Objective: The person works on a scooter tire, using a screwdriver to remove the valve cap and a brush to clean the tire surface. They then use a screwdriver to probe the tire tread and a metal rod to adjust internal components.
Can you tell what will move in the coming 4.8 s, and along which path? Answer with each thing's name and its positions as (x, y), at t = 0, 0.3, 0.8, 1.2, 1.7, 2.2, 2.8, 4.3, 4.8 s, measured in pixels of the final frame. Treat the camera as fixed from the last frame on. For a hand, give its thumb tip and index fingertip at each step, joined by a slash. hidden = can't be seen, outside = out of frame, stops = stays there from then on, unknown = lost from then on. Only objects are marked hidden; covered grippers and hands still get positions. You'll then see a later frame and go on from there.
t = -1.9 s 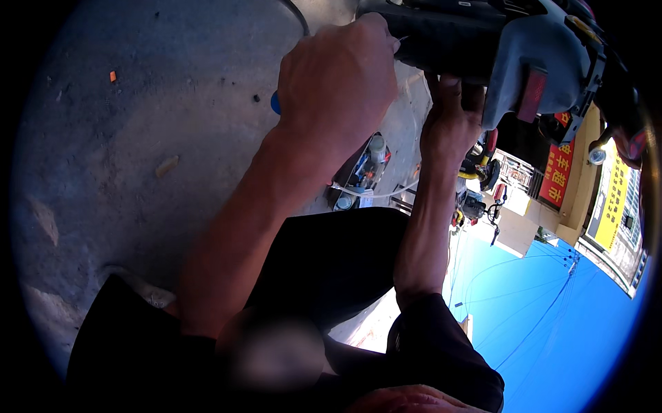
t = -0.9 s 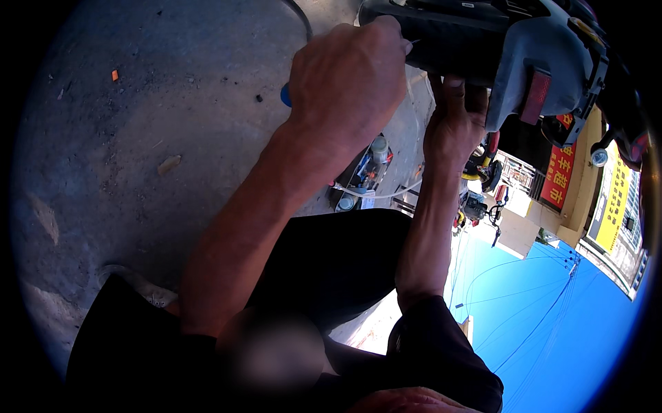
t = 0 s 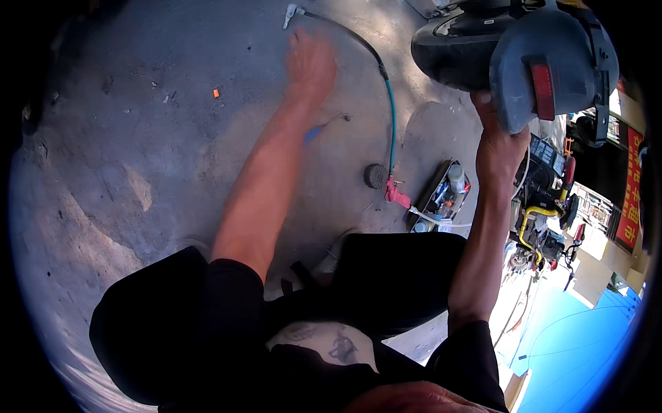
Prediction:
metal air chuck on hose end: (293, 13) (297, 21) (333, 29) (367, 23) (403, 23) (404, 27) (412, 28) hidden hidden
scooter wheel with black tire: (462, 47) (467, 44) (466, 43) (466, 39) (475, 44) (475, 40) (476, 43) stops
left hand: (326, 52)/(319, 34) (295, 30)/(290, 13) (348, 28)/(336, 22) (395, 22)/(372, 8) (420, 35)/(403, 12) (411, 48)/(408, 16) (430, 38)/(417, 18) (481, 27)/(473, 24) (456, 29)/(471, 26)
right hand: (480, 95)/(490, 88) (481, 101)/(494, 93) (437, 93)/(457, 72) (460, 92)/(473, 75) (453, 95)/(472, 80) (454, 89)/(469, 81) (476, 93)/(497, 84) (459, 94)/(478, 84) (456, 90)/(476, 79)

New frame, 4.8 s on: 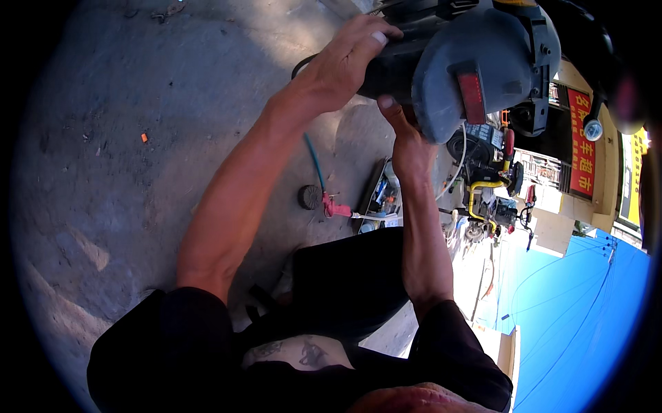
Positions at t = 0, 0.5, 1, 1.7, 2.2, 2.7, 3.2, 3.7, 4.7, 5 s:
pink tire inflator with gauge and hose: (328, 204) (328, 204) (328, 204) (328, 204) (328, 204) (328, 204) (333, 200) (350, 220) (312, 204) (308, 205)
scooter wheel with black tire: (403, 54) (400, 58) (388, 63) (391, 64) (381, 89) (380, 78) stops
left hand: (379, 38)/(396, 31) (381, 41)/(398, 29) (380, 36)/(387, 21) (364, 48)/(367, 45) (357, 46)/(367, 18) (331, 55)/(346, 23) (148, 98)/(177, 62) (347, 67)/(337, 30) (350, 38)/(386, 21) (360, 38)/(401, 29)
right hand: (380, 98)/(401, 83) (379, 99)/(402, 84) (379, 102)/(406, 85) (391, 101)/(414, 84) (383, 111)/(406, 83) (334, 222)/(334, 189) (337, 202)/(342, 201) (358, 223)/(363, 215) (323, 219)/(317, 193) (341, 159)/(361, 119)

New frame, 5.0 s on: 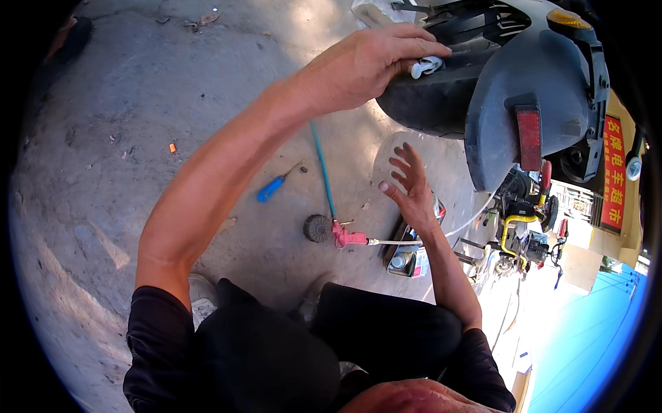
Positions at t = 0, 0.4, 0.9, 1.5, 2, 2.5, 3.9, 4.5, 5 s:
pink tire inflator with gauge and hose: (338, 234) (338, 234) (338, 234) (338, 234) (338, 234) (321, 245) (370, 255) (368, 252) (364, 245)
scooter wheel with black tire: (437, 85) (438, 88) (443, 90) (433, 91) (417, 85) (428, 84) (442, 88) stops
left hand: (403, 61)/(446, 52) (405, 57)/(429, 38) (419, 79)/(429, 62) (375, 97)/(384, 52) (395, 123)/(381, 67) (406, 135)/(392, 71) (412, 127)/(405, 62) (413, 129)/(407, 67) (386, 127)/(375, 70)
right hand: (377, 190)/(401, 149) (412, 145)/(439, 112) (411, 140)/(435, 111) (379, 218)/(393, 176) (360, 247)/(363, 215) (348, 254)/(339, 226) (382, 251)/(390, 249) (381, 248)/(388, 246) (378, 242)/(388, 240)

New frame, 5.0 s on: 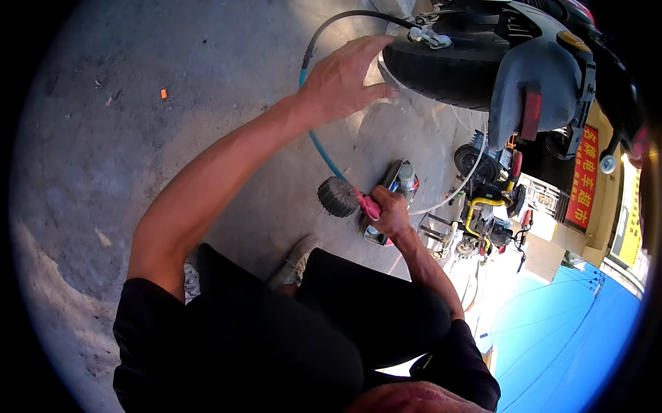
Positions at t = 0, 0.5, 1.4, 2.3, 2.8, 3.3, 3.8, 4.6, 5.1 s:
pink tire inflator with gauge and hose: (358, 202) (347, 183) (352, 188) (349, 184) (326, 187) (318, 182) (323, 182) (330, 179) (335, 183)
scooter wheel with black tire: (450, 62) (456, 64) (449, 65) (445, 82) (467, 58) (458, 49) (460, 41) (449, 23) (466, 36)
left hand: (391, 90)/(388, 38) (405, 107)/(409, 51) (405, 98)/(395, 50) (413, 64)/(392, 32) (411, 77)/(411, 6) (387, 76)/(382, 20) (379, 66)/(375, 19) (365, 60)/(348, 8) (398, 70)/(392, 7)
right hand: (363, 204)/(372, 202) (353, 191)/(362, 188) (364, 197)/(373, 193) (347, 186)/(348, 181) (317, 192)/(324, 188) (315, 185)/(320, 182) (322, 187)/(322, 182) (328, 185)/(328, 182) (332, 188)/(334, 187)

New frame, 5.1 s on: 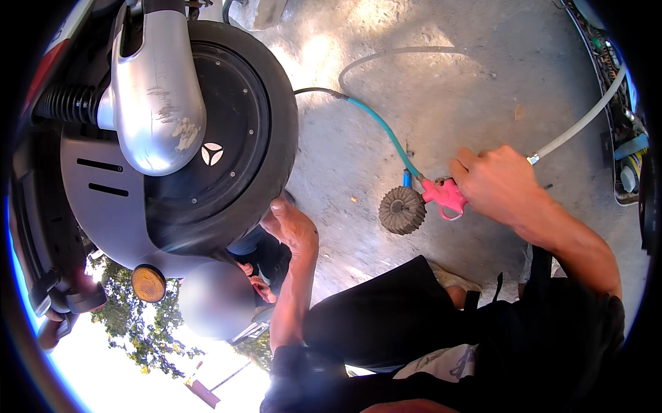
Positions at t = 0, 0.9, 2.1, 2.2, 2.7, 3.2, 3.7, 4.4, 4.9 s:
pink tire inflator with gauge and hose: (429, 199) (431, 205) (433, 206) (426, 205) (442, 217) (474, 239) (460, 207) (457, 219) (460, 210)
scooter wheel with black tire: (212, 139) (217, 135) hidden hidden (231, 233) (244, 87) (231, 117) (227, 112) (228, 103)
left hand: (278, 201)/(256, 183) (282, 191)/(251, 179) (301, 396)/(290, 396) (302, 396)/(292, 397) (273, 237)/(260, 233) (322, 121)/(282, 110) (306, 151)/(269, 137) (300, 140)/(255, 138) (311, 128)/(265, 126)
right hand: (470, 181)/(475, 177) (472, 187)/(475, 181) (467, 204)/(471, 195) (446, 212)/(450, 205) (444, 232)/(450, 221) (475, 250)/(473, 255) (465, 223)/(452, 215) (461, 232)/(448, 229) (466, 223)/(454, 220)

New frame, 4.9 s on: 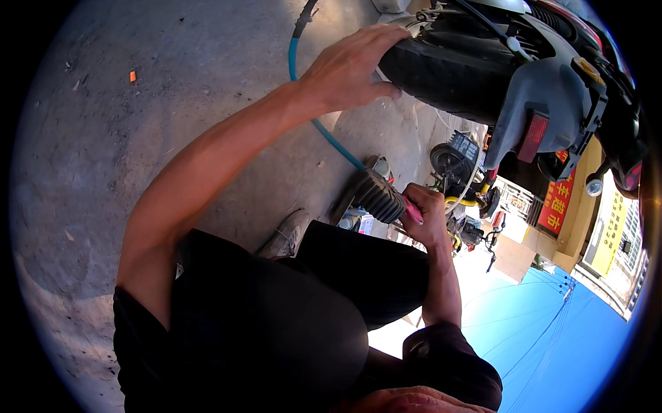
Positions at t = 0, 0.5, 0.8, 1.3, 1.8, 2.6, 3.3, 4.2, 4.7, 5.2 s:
pink tire inflator with gauge and hose: (396, 202) (400, 201) (402, 201) (408, 196) (408, 198) (408, 196) (408, 196) (407, 195) (398, 194) (393, 183)
left hand: (394, 93)/(406, 34) (401, 97)/(416, 35) (395, 90)/(406, 31) (415, 100)/(422, 42) (415, 87)/(427, 37) (417, 79)/(422, 36) (418, 79)/(420, 39) (417, 79)/(421, 38) (295, 93)/(304, 79) (232, 147)/(229, 127)
right hand: (395, 208)/(406, 205) (399, 206)/(409, 202) (400, 205)/(411, 202) (403, 201)/(414, 198) (406, 196)/(417, 200) (404, 201)/(413, 197) (403, 201)/(413, 196) (407, 194)/(416, 198) (397, 196)/(406, 193) (396, 191)/(403, 187)

